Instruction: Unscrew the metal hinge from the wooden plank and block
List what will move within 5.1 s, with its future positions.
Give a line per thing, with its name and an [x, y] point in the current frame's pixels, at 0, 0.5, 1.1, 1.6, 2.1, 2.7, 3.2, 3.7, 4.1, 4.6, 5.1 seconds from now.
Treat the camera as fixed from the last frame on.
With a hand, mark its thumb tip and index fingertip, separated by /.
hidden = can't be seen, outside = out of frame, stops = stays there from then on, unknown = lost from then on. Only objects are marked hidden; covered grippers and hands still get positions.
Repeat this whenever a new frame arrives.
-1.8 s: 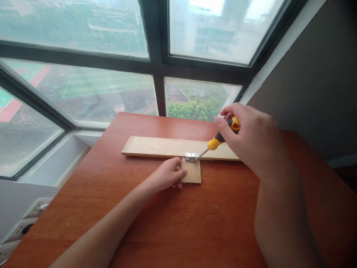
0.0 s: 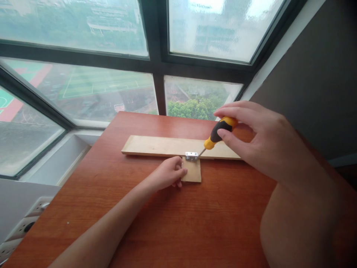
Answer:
yellow and black screwdriver: [216, 136] [220, 139] [213, 134] [216, 136] [222, 138] [223, 133] [217, 135] [215, 134] stops
right hand: [223, 131]/[214, 118] [215, 120]/[217, 109] [218, 132]/[217, 120] [208, 124]/[213, 123] [217, 126]/[221, 120] [235, 132]/[230, 119] [228, 134]/[222, 122] [219, 129]/[221, 120] [218, 133]/[214, 121] [215, 130]/[218, 120] [214, 128]/[223, 124]

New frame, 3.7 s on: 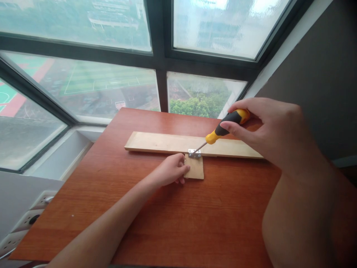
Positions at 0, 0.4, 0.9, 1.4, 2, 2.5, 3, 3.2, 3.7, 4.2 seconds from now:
yellow and black screwdriver: [220, 130] [216, 131] [217, 130] [219, 130] [214, 132] [213, 135] [204, 132] [207, 131] [207, 132] [211, 132]
left hand: [192, 168]/[186, 167] [192, 167]/[187, 167] [192, 167]/[187, 168] [190, 165]/[185, 165] [189, 162]/[185, 168] [189, 163]/[185, 168] [190, 164]/[186, 169] [189, 164]/[185, 169] [186, 162]/[182, 167] [185, 162]/[182, 167]
right hand: [225, 126]/[227, 116] [224, 129]/[220, 117] [220, 126]/[224, 116] [220, 124]/[229, 120] [225, 132]/[218, 120] [226, 140]/[215, 133] [202, 128]/[203, 114] [213, 128]/[205, 109] [212, 129]/[199, 111] [208, 123]/[208, 112]

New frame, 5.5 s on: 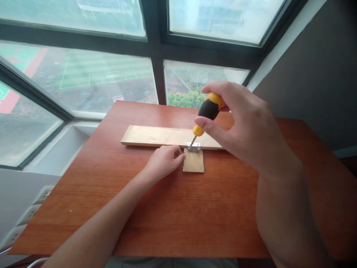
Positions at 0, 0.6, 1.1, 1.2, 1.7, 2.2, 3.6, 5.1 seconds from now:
yellow and black screwdriver: [204, 120] [209, 122] [210, 123] [209, 123] [212, 121] [212, 121] [212, 124] [218, 121]
right hand: [206, 119]/[202, 96] [211, 116]/[203, 95] [215, 120]/[201, 96] [214, 119]/[204, 96] [214, 114]/[212, 100] [212, 114]/[211, 100] [218, 125]/[204, 100] [227, 117]/[219, 101]

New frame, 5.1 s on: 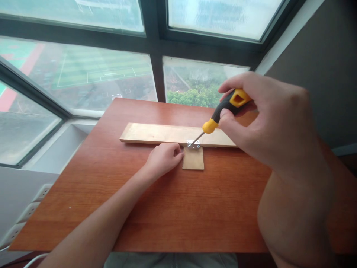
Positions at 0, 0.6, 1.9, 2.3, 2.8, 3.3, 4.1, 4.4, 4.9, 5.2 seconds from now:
yellow and black screwdriver: [219, 116] [228, 116] [223, 120] [223, 119] [223, 118] [224, 118] [222, 116] [223, 118] stops
small metal screw: [189, 146] [189, 147] [189, 146] [190, 146] [184, 155] [177, 166] stops
left hand: [183, 154]/[179, 158] [183, 154]/[178, 158] [190, 153]/[190, 146] [190, 145]/[191, 145] [181, 157]/[181, 159] [180, 146]/[178, 149] [179, 143]/[179, 144] [193, 162]/[195, 161] [195, 165]/[193, 168] [194, 165]/[193, 168]
right hand: [228, 112]/[220, 96] [234, 109]/[230, 94] [227, 105]/[214, 99] [222, 108]/[216, 96] [221, 109]/[218, 99] [224, 110]/[219, 99] [223, 110]/[218, 98] [228, 109]/[215, 98] [227, 109]/[215, 100] [220, 111]/[215, 98]

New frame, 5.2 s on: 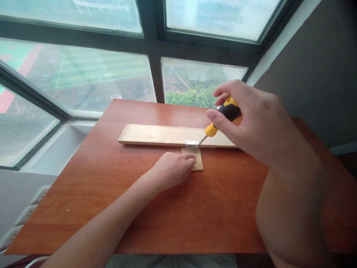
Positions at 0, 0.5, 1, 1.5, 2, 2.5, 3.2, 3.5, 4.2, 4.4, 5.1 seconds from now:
yellow and black screwdriver: [218, 122] [219, 120] [229, 115] [230, 111] [234, 110] [239, 112] [229, 119] [230, 118] [225, 116] [220, 117] [211, 116]
small metal screw: [196, 147] [197, 147] [177, 167] stops
left hand: [192, 166]/[192, 169] [193, 165]/[192, 169] [189, 151]/[191, 152] [193, 147]/[194, 143] [196, 146]/[196, 147] [194, 146]/[195, 147] [194, 141]/[199, 143] [192, 140]/[196, 141] [180, 152]/[183, 154] [180, 139]/[181, 140] [180, 139]/[182, 141]
right hand: [216, 113]/[211, 101] [226, 119]/[215, 99] [236, 114]/[233, 89] [234, 109]/[234, 86] [237, 108]/[238, 85] [241, 109]/[242, 88] [234, 117]/[232, 102] [235, 117]/[233, 102] [228, 116]/[230, 99] [224, 115]/[223, 98] [218, 112]/[212, 100]

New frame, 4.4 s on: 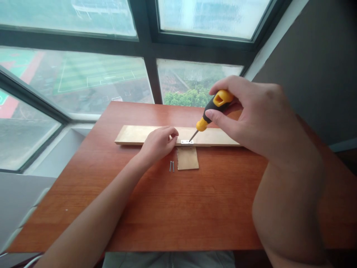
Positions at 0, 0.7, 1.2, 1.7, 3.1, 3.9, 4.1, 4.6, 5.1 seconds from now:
yellow and black screwdriver: [209, 115] [200, 116] [211, 113] [208, 113] [207, 114] [204, 114] [205, 114] [212, 114] [209, 116]
right hand: [212, 113]/[210, 97] [206, 111]/[199, 100] [215, 107]/[212, 94] [210, 108]/[209, 94] [206, 107]/[211, 97] [206, 113]/[197, 93] [204, 100]/[203, 96] [211, 101]/[213, 91] [212, 110]/[206, 96]

